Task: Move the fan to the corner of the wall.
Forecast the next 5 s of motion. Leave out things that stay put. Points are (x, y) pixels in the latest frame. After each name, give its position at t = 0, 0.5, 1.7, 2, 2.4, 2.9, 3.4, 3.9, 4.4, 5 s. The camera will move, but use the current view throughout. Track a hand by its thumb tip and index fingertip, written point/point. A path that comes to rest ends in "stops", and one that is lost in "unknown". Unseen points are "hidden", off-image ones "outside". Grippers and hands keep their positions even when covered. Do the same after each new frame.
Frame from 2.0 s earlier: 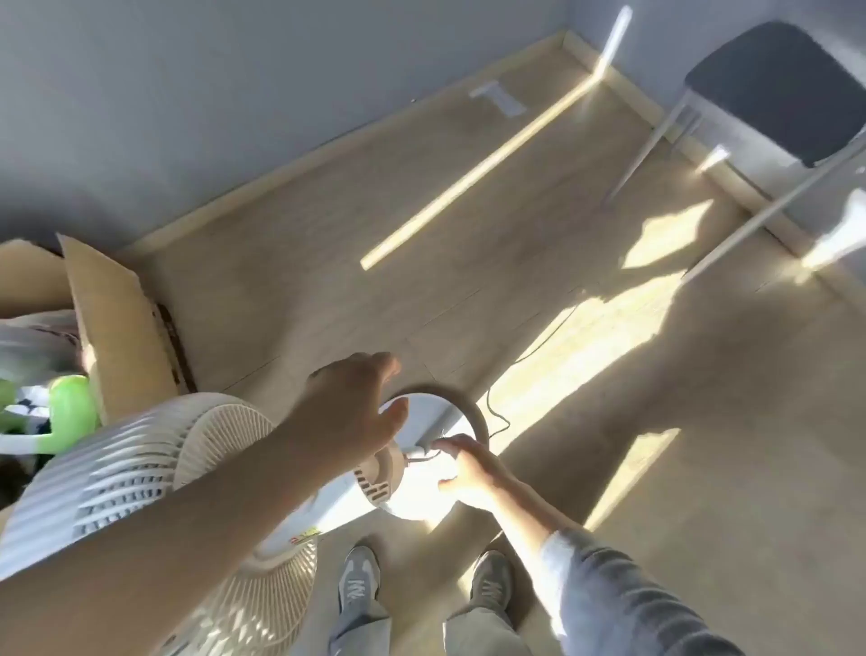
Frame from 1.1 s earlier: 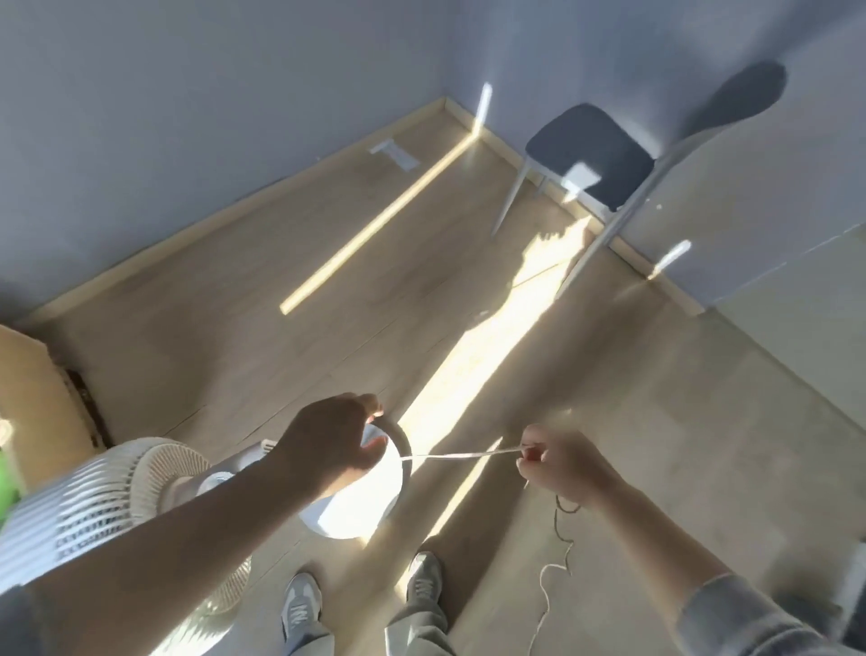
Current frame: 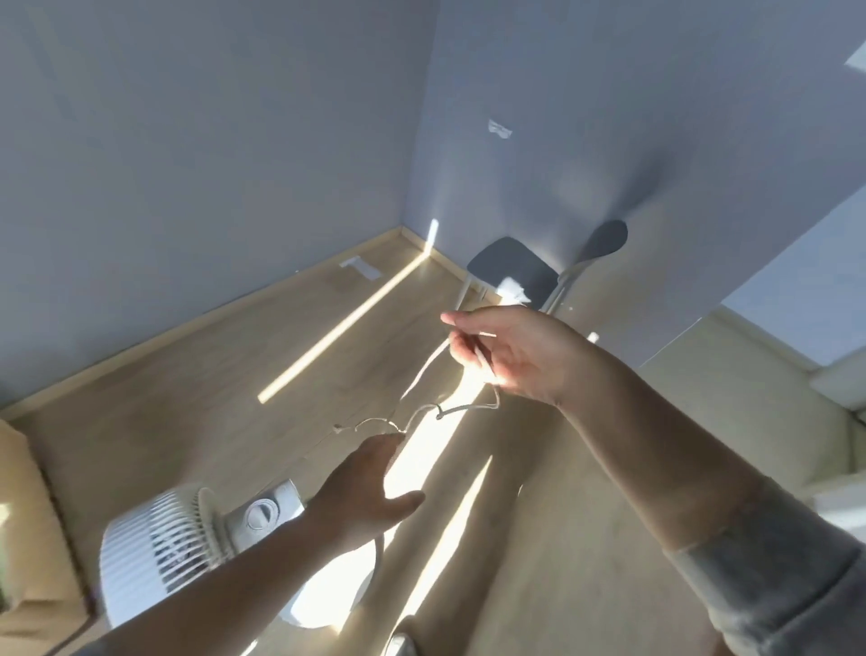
white pedestal fan: (227, 541) (227, 541) (227, 541) (227, 541) (227, 541) (227, 541) (227, 541) (203, 580) (246, 540) (350, 365)
white power cord with plug: (474, 354) (490, 305) (283, 380) (264, 399) (215, 439) (315, 466) (313, 493) (284, 509) (331, 492) (448, 345)
left hand: (423, 488)/(409, 426) (441, 426)/(443, 424) (255, 296)/(252, 304) (220, 327)/(218, 334) (183, 311)/(182, 319) (187, 501)/(201, 501) (146, 568)/(131, 566) (152, 586)/(82, 587) (203, 523)/(157, 530) (329, 309)/(298, 317)
right hand: (449, 320)/(442, 315) (474, 254)/(448, 227) (292, 473)/(312, 428) (299, 478)/(302, 470) (218, 480)/(249, 503) (333, 460)/(324, 476) (293, 479)/(296, 511) (269, 506)/(283, 525) (308, 471)/(328, 484) (405, 320)/(419, 336)

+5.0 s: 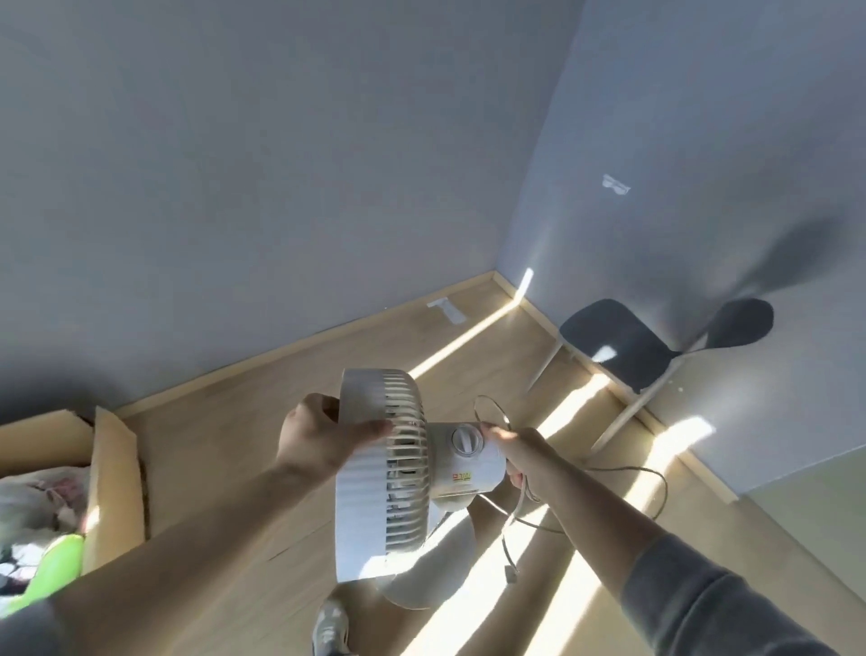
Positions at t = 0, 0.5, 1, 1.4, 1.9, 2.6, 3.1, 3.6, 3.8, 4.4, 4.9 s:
white pedestal fan: (411, 473) (441, 339) (474, 279) (488, 240) (492, 204) (511, 207) (512, 211) (510, 209) stops
white power cord with plug: (528, 490) (530, 357) (543, 288) (549, 244) (544, 204) (558, 198) (558, 192) (559, 178) (559, 176) stops
left hand: (394, 422)/(361, 422) (434, 277)/(410, 286) (473, 217)/(455, 227) (490, 182)/(475, 190) (494, 154)/(481, 157) (516, 158)/(502, 160) (518, 170)/(502, 173) (514, 173)/(499, 176) (514, 174)/(497, 177) (507, 170)/(493, 172) (508, 169)/(492, 178)
right hand: (480, 425)/(495, 449) (500, 310)/(512, 328) (521, 254)/(529, 272) (528, 217)/(535, 230) (527, 185)/(533, 196) (539, 182)/(545, 196) (537, 182)/(544, 192) (533, 181)/(543, 181) (531, 179)/(541, 179) stops

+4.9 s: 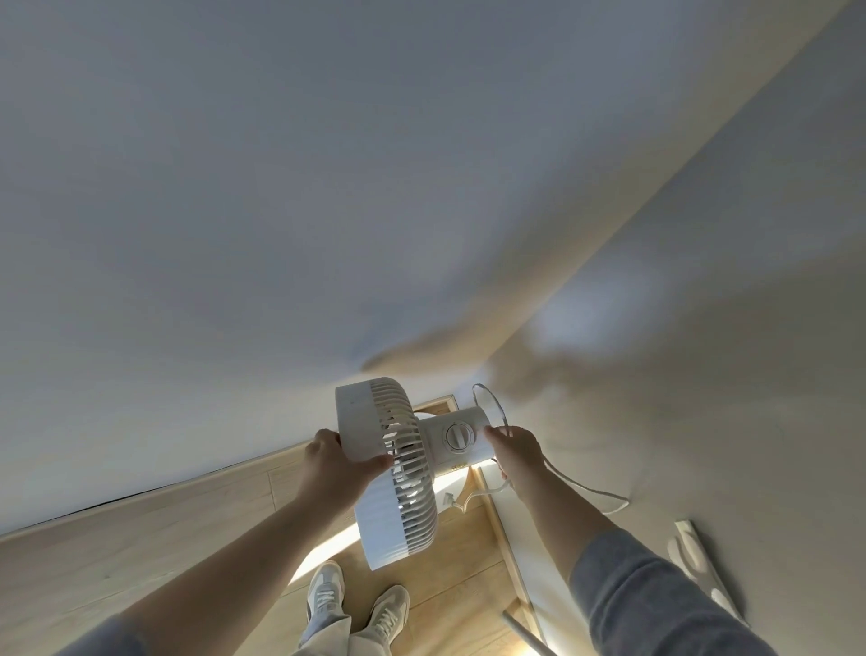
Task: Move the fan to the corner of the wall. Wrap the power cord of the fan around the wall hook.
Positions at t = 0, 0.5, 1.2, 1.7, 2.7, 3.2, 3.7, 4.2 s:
white power cord with plug: (544, 463) (530, 485) (591, 486) (602, 521) (582, 634) (585, 614) (565, 616) (574, 617)
left hand: (393, 460)/(356, 451) (373, 466)/(348, 441) (436, 502)/(433, 499) (512, 574)/(519, 570) (527, 610)/(497, 561) (503, 624)/outside (551, 618)/(556, 619) (524, 617)/(546, 631)
right hand: (488, 428)/(491, 449) (523, 467)/(508, 471) (604, 472)/(582, 470) (603, 483)/(595, 481) (591, 586)/(602, 617) (605, 577)/(614, 604) (585, 586)/(576, 601) (605, 585)/(593, 578)

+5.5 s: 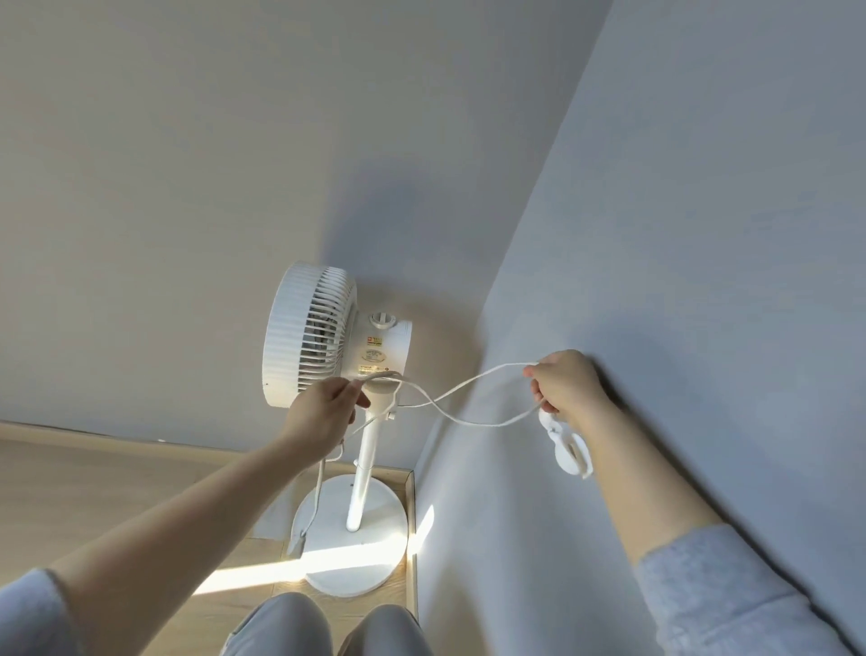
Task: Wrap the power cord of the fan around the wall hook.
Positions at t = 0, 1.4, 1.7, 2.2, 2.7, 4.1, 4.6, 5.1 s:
white power cord with plug: (447, 403) (477, 462) (486, 478) (498, 509) (484, 504) (452, 405) (451, 399) (469, 405)
left hand: (356, 376)/(368, 405) (400, 418)/(415, 442) (412, 428)/(425, 452) (424, 455)/(438, 482) (423, 455)/(435, 480) (394, 436)/(403, 452) (404, 442)/(414, 452) (409, 441)/(418, 455)
right hand: (533, 375)/(528, 386) (574, 425)/(580, 419) (600, 468)/(599, 455) (598, 512)/(594, 475) (566, 513)/(571, 481) (521, 391)/(511, 393) (544, 367)/(536, 379) (590, 356)/(583, 361)

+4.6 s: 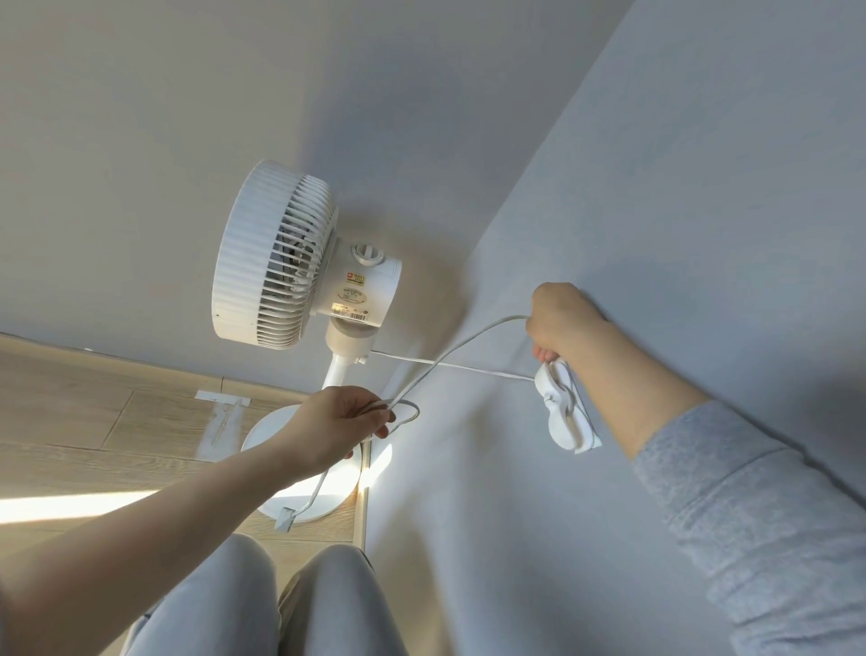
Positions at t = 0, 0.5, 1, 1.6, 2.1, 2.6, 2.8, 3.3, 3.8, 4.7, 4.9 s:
white power cord with plug: (441, 360) (465, 373) (483, 417) (469, 511) (453, 534) (429, 479) (422, 443) (413, 392) (430, 361) (458, 375) (465, 407)
left hand: (384, 403)/(393, 415) (392, 406)/(400, 422) (378, 427)/(379, 445) (377, 456)/(384, 464) (384, 475)/(391, 481) (357, 450)/(370, 456) (353, 431)/(364, 436) (346, 415)/(362, 413) (359, 404)/(373, 405) (366, 405)/(379, 410) (377, 417)/(391, 423)
right hand: (545, 337)/(537, 349) (606, 335)/(602, 341) (631, 418)/(637, 445) (582, 497)/(575, 465) (532, 511)/(514, 509) (499, 456)/(474, 455) (490, 419)/(465, 422) (493, 370)/(470, 369) (508, 341)/(494, 327) (553, 353)/(551, 344) (559, 372)/(569, 374)

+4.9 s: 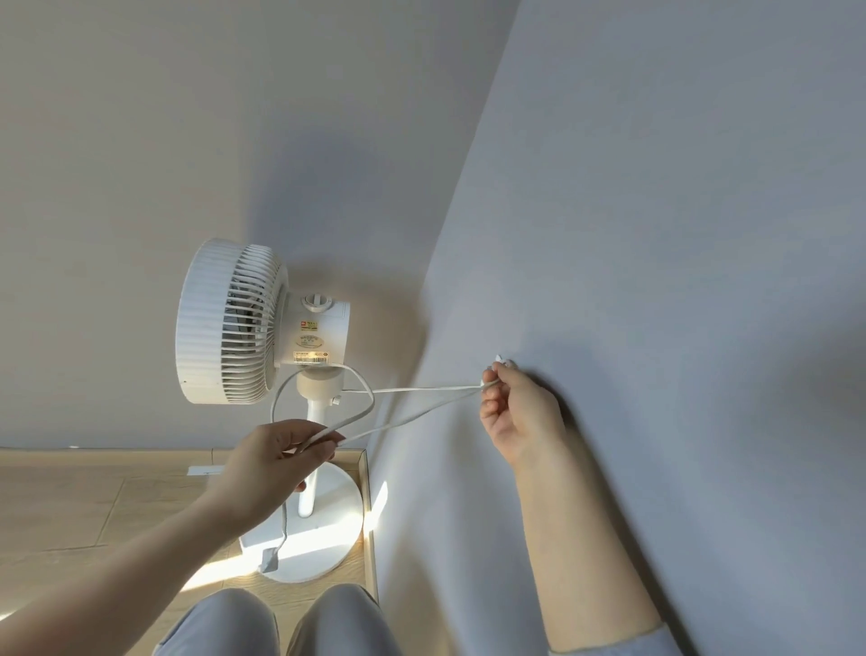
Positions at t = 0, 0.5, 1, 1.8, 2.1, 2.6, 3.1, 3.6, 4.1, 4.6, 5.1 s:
white power cord with plug: (410, 417) (415, 431) (419, 507) (434, 465) (434, 466) (433, 470) (437, 472) (436, 472) (445, 531) (434, 530) (417, 436)
left hand: (332, 441)/(343, 443) (341, 449)/(352, 452) (340, 399)/(343, 404) (482, 354)/(472, 370) (491, 366)/(475, 372) (479, 366)/(473, 373) (483, 370)/(477, 378) (473, 369)/(475, 377) (442, 377)/(444, 392) (408, 407)/(412, 412) (383, 446)/(379, 424)
right hand: (491, 370)/(496, 369) (500, 383)/(496, 384) (509, 397)/(506, 374) (501, 398)/(497, 376) (497, 397)/(499, 373) (505, 395)/(505, 372) (502, 394)/(506, 368) (503, 395)/(506, 370) (526, 453)/(528, 439) (512, 491)/(516, 453) (463, 460)/(452, 430)

